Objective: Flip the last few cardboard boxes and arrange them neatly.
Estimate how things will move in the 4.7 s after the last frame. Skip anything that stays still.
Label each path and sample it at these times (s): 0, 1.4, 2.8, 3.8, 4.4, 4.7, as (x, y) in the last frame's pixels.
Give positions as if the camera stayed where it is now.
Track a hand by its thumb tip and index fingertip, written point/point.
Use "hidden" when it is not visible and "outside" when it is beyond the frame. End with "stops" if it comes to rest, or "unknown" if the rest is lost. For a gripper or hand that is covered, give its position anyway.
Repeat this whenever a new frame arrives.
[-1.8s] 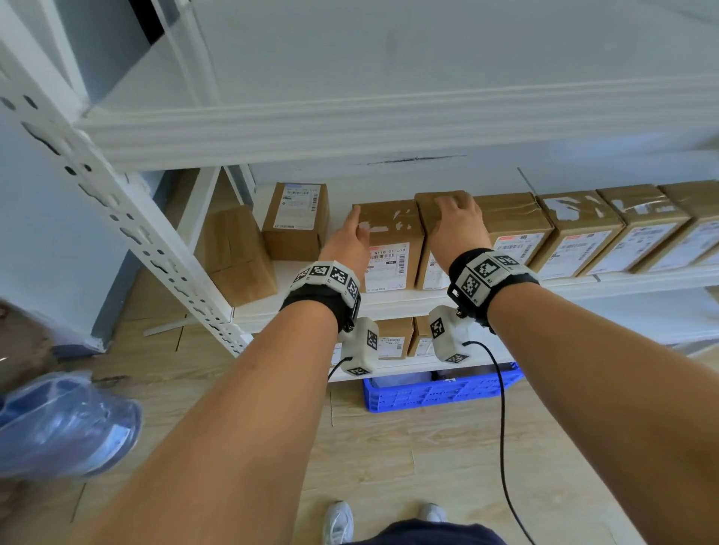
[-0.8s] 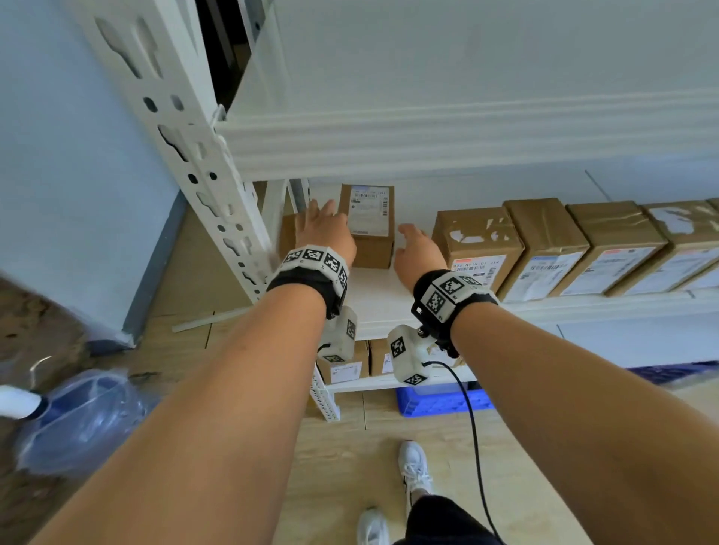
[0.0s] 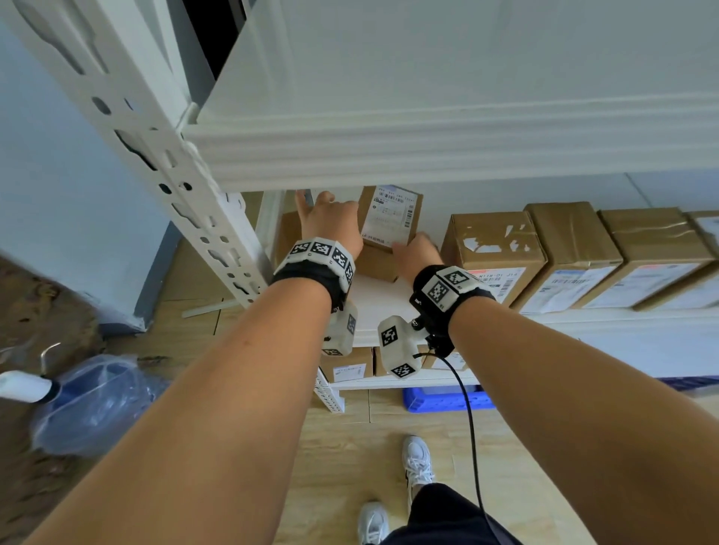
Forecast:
small cardboard box with white label: (385, 228) (387, 238) (397, 247) (416, 259) (404, 264) (403, 261)
small cardboard box with barcode label: (288, 237) (288, 237) (288, 237) (288, 237) (299, 246) (313, 244)
left hand: (347, 228)/(351, 216) (361, 233)/(343, 201) (376, 238)/(379, 210) (411, 245)/(400, 220) (335, 273)/(312, 241) (349, 269)/(336, 254)
right hand: (405, 247)/(410, 241) (415, 260)/(425, 251) (456, 275)/(457, 225) (490, 253)/(486, 222) (433, 251)/(412, 218) (426, 251)/(411, 227)

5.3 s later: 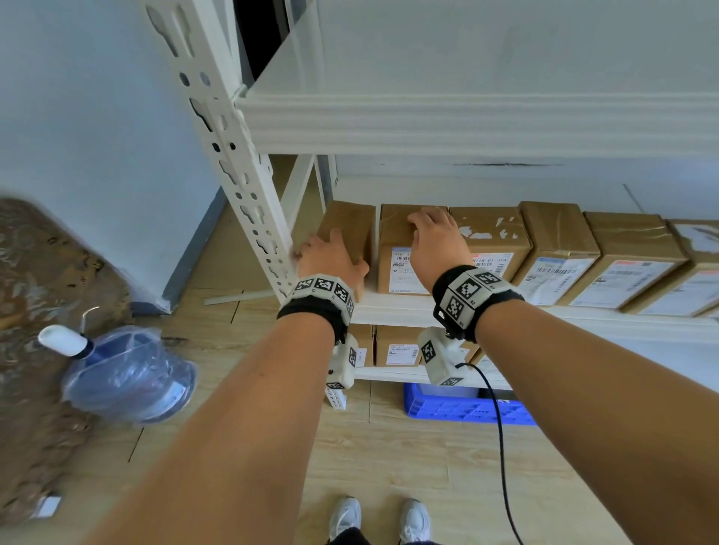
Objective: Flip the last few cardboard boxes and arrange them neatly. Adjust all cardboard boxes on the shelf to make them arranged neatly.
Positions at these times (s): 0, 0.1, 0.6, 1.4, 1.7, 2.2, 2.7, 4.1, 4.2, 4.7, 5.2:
small cardboard box with barcode label: (346, 242) (342, 247) (335, 299) (326, 336) (335, 326) (342, 265) (350, 244) (355, 242) (356, 241) (345, 230) (344, 231)
left hand: (361, 261)/(333, 236) (363, 262)/(334, 243) (338, 263)/(313, 273) (288, 281)/(286, 299) (300, 271)/(296, 281) (345, 271)/(318, 249) (324, 245)/(333, 217) (361, 225)/(342, 207) (360, 226)/(343, 208) (391, 216)/(377, 198) (404, 224)/(390, 209)
right hand: (423, 236)/(413, 214) (424, 243)/(411, 216) (404, 278)/(388, 242) (369, 325)/(375, 318) (368, 316)/(378, 304) (372, 289)/(376, 279) (416, 233)/(405, 214) (410, 226)/(405, 215) (410, 225)/(406, 212) (485, 217)/(483, 199) (482, 225)/(480, 211)

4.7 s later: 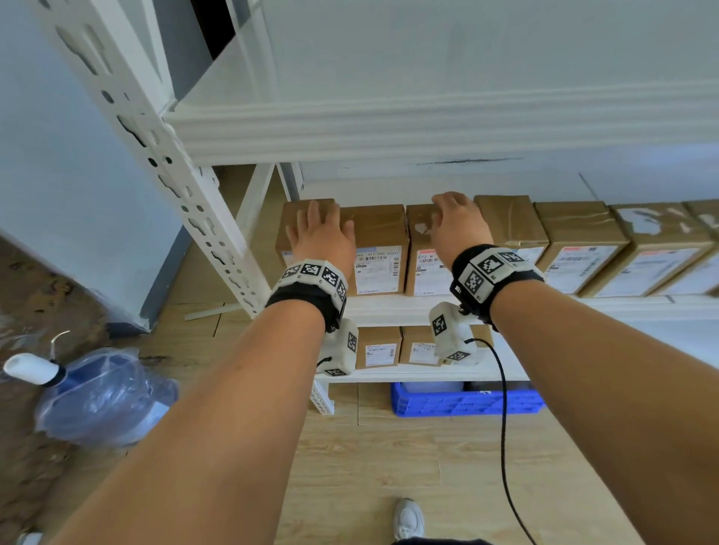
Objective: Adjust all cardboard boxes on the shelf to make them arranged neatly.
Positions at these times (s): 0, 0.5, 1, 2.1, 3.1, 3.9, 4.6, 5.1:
small cardboard box with white label: (374, 248) (375, 247) (364, 240) (355, 258) stops
left hand: (346, 219)/(333, 203) (359, 227)/(347, 212) (414, 218)/(395, 202) (532, 221)/(499, 203) (690, 256)/(641, 197) (633, 261)/(639, 196) outside outside
right hand: (436, 215)/(435, 197) (435, 223)/(434, 209) (494, 215)/(488, 198) (572, 218)/(563, 202) outside outside/(713, 200) outside outside

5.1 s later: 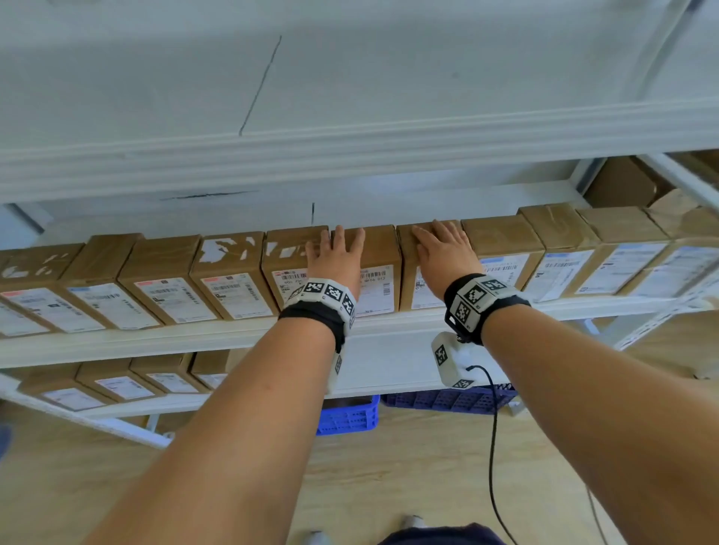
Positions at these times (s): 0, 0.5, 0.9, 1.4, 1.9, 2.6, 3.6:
left hand: (345, 280)/(359, 227) (338, 276)/(361, 224) (367, 277)/(373, 218) (487, 273)/(482, 214) (504, 269)/(503, 219) (522, 263)/(508, 213) (625, 245)/(622, 215)
right hand: (421, 242)/(416, 224) (418, 240)/(411, 222) (442, 234)/(433, 219) (547, 228)/(534, 208) (565, 230)/(548, 216) (574, 224)/(560, 206) (682, 222)/(655, 217)

